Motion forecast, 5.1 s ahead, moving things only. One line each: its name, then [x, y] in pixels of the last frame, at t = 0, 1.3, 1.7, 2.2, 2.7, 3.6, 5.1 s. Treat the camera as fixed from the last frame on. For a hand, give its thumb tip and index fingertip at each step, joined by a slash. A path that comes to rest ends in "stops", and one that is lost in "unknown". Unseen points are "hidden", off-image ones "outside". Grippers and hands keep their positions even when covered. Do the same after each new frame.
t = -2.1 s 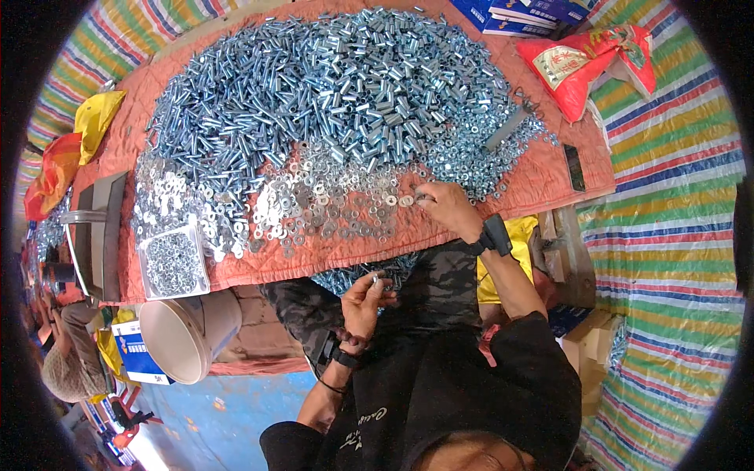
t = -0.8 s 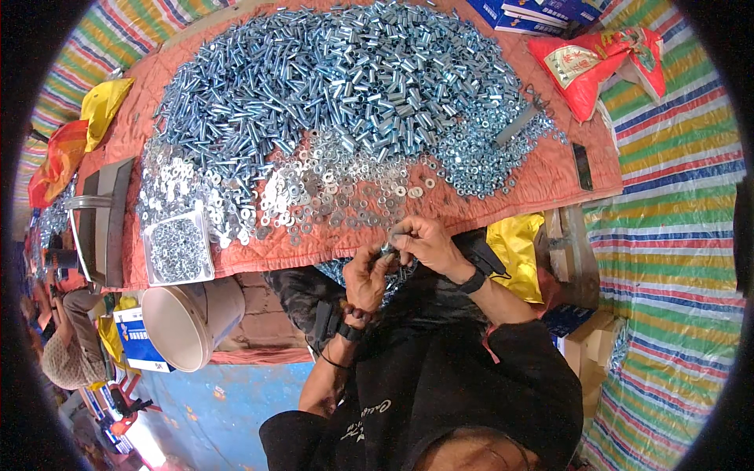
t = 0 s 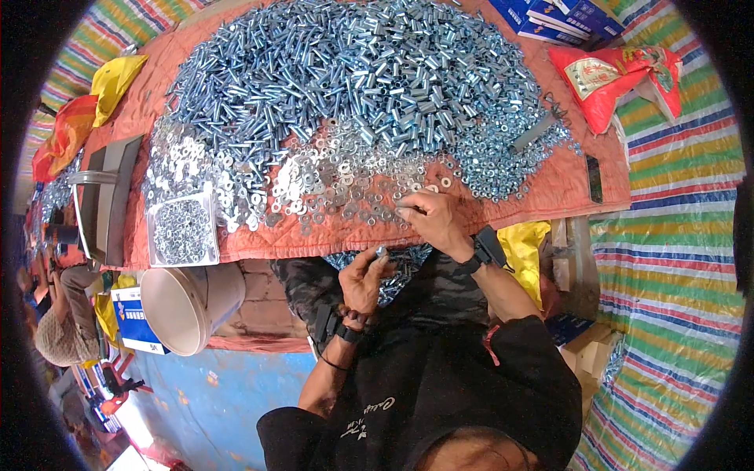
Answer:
small metal washer: [399, 208] [418, 202] [391, 239] [393, 247] [385, 243] hidden hidden
metal hex nut: hidden hidden hidden hidden [449, 164] [387, 247] hidden
left hand: [383, 259]/[383, 249] [383, 252]/[384, 246] [384, 255]/[385, 245] [392, 254]/[393, 245] [386, 252]/[388, 241] [387, 256]/[384, 247] [294, 174]/[298, 167]
right hand: [403, 212]/[403, 208] [420, 198]/[420, 204] [395, 237]/[391, 241] [400, 246]/[399, 242] [451, 168]/[456, 160] [399, 253]/[389, 241] [375, 141]/[383, 139]

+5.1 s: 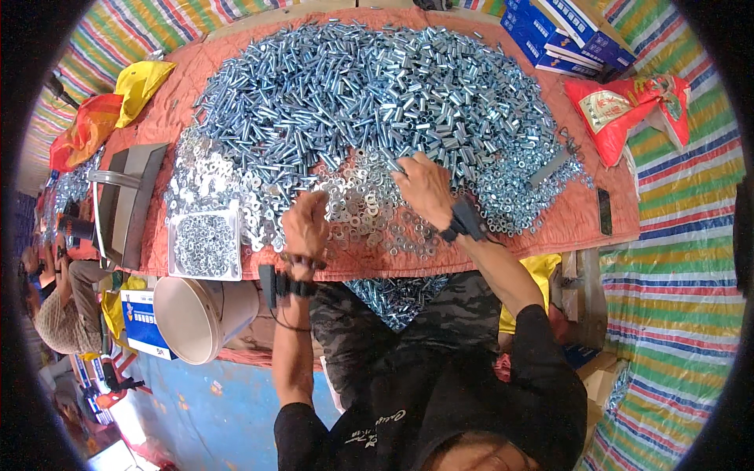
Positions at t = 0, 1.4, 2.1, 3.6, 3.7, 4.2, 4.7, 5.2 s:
metal sleeve tube: [398, 170] [426, 210] [426, 212] [399, 273] [394, 272] [407, 279] [412, 283] [415, 283]
metal bolt: hidden hidden [323, 153] [394, 269] [395, 268] [410, 275] [414, 279] [417, 280]
left hand: [320, 201]/[324, 195] [320, 167]/[321, 161] [323, 170]/[325, 163] [392, 272]/[399, 262] [393, 272]/[400, 267] [408, 279]/[413, 277] [412, 284]/[417, 282] [418, 285]/[420, 283]
right hand: [399, 175]/[407, 173] [437, 212]/[430, 201] [435, 214]/[429, 206] [407, 281]/[400, 260] [432, 254]/[429, 238] [459, 214]/[460, 204] [457, 213]/[458, 210] [468, 223]/[471, 222]

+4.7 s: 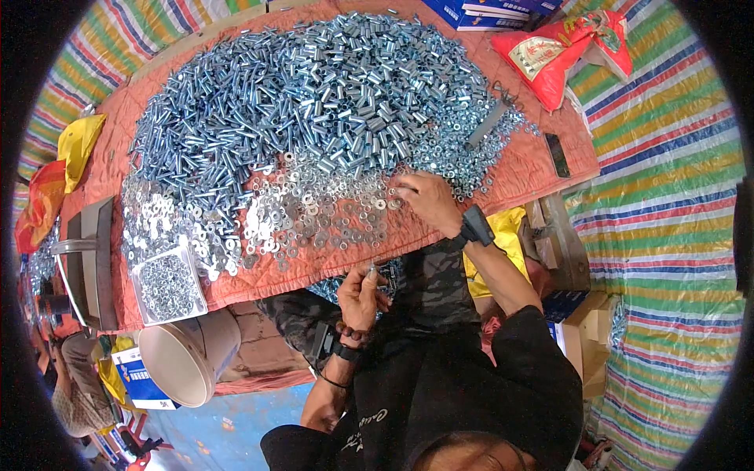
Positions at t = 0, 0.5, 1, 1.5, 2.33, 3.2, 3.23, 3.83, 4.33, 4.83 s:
metal sleeve tube: [372, 272] [376, 271] [380, 263] [384, 251] [384, 251] hidden hidden hidden hidden hidden
metal bolt: [373, 267] [377, 268] [383, 259] [386, 246] [386, 246] [382, 243] [381, 244] [383, 252] [385, 253] [391, 263]
flat metal washer: [417, 197] [419, 198] [413, 199] [388, 238] [386, 244] hidden hidden hidden hidden hidden
metal hex nut: hidden hidden hidden hidden [420, 180] [383, 236] [382, 237] [387, 247] [387, 248] [390, 260]
left hand: [372, 273]/[377, 270] [378, 273]/[381, 270] [383, 266]/[383, 259] [384, 253]/[381, 248] [388, 252]/[387, 247] [386, 249]/[387, 245] [384, 249]/[386, 245] [386, 256]/[386, 253] [389, 259]/[392, 253] [385, 266]/[393, 261]
right hand: [403, 190]/[404, 187] [417, 198]/[420, 196] [415, 201]/[415, 195] [395, 237]/[389, 233] [423, 186]/[426, 179] [394, 243]/[391, 235] [393, 243]/[390, 235] [389, 249]/[393, 239] [390, 250]/[387, 238] [400, 264]/[388, 254]

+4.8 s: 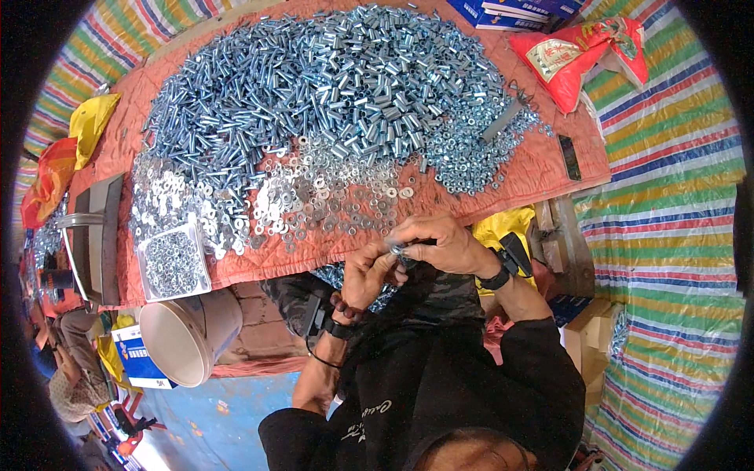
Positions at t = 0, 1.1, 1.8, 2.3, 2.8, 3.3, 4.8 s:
left hand: [392, 254]/[400, 249] [394, 252]/[400, 239] [390, 251]/[396, 238] [399, 264]/[405, 265] [395, 267]/[402, 262] [392, 263]/[393, 252] [243, 173]/[242, 165]
right hand: [407, 252]/[396, 241] [408, 260]/[410, 257] [401, 245]/[400, 226] [410, 260]/[406, 247] [410, 263]/[404, 252] [402, 255]/[411, 245] [385, 169]/[382, 162]

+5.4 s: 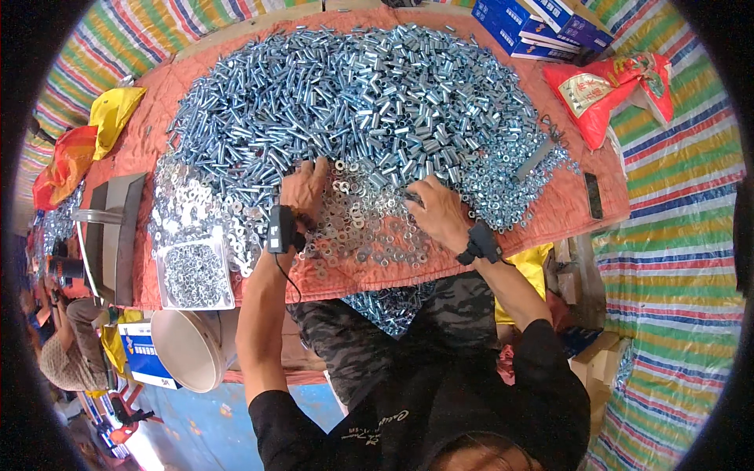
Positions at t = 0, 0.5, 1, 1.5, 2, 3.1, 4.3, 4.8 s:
metal sleeve tube: [411, 197] [422, 217] [415, 236] [408, 263] [408, 280] [401, 285] hidden [428, 288]
metal bolt: hidden [305, 165] [382, 238] [393, 262] [407, 278] [403, 278] [408, 287] [431, 280]
left hand: [317, 179]/[320, 166] [313, 176]/[306, 158] [375, 241]/[368, 231] [393, 269]/[392, 256] [404, 288]/[407, 276] [401, 293]/[402, 291] [412, 292]/[407, 282] [431, 295]/[427, 293]
right hand: [413, 203]/[411, 191] [429, 218]/[418, 203] [426, 237]/[415, 223] [413, 270]/[408, 255] [413, 281]/[410, 264] [440, 224]/[439, 221] [455, 215]/[462, 211] [443, 220]/[445, 217]

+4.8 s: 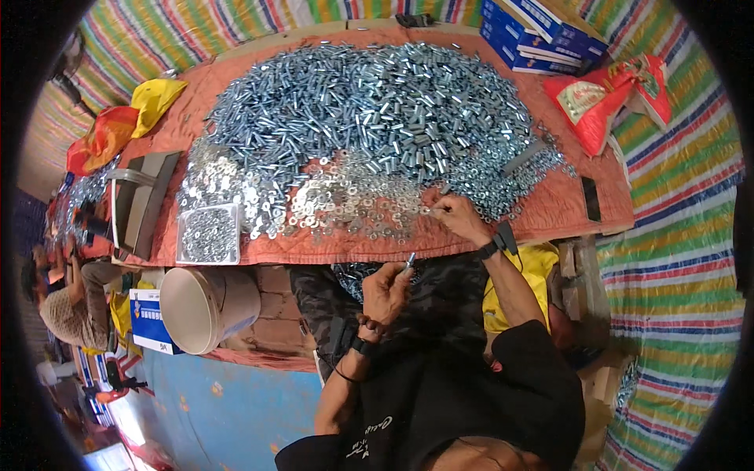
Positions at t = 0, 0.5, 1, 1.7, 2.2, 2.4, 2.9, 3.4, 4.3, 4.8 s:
metal sleeve tube: [408, 265] [404, 262] [403, 263] [404, 260] [406, 253] [408, 252] [408, 249] [406, 248] [411, 249] [408, 256]
metal bolt: [411, 258] [408, 255] [406, 257] [408, 254] [409, 247] [411, 246] [411, 244] [409, 242] [413, 244] [410, 251]
flat metal washer: [425, 210] [423, 210] [432, 230] [426, 225] [437, 221] [429, 225] [416, 234] [407, 239] hidden hidden
metal hex nut: hidden hidden hidden hidden hidden hidden hidden [441, 193] [417, 237] [414, 240]
left hand: [409, 270]/[408, 271] [406, 264]/[404, 273] [404, 266]/[402, 268] [406, 263]/[405, 267] [406, 256]/[403, 260] [409, 256]/[404, 257] [408, 251]/[405, 249] [407, 250]/[404, 254] stops
right hand: [433, 213]/[436, 211] [422, 216]/[422, 206] [438, 237]/[440, 234] [431, 233]/[433, 227] [437, 229]/[438, 224] [433, 230]/[430, 225] [421, 237]/[415, 239] [448, 199]/[446, 189] [424, 239]/[422, 237] [414, 245]/[418, 240]

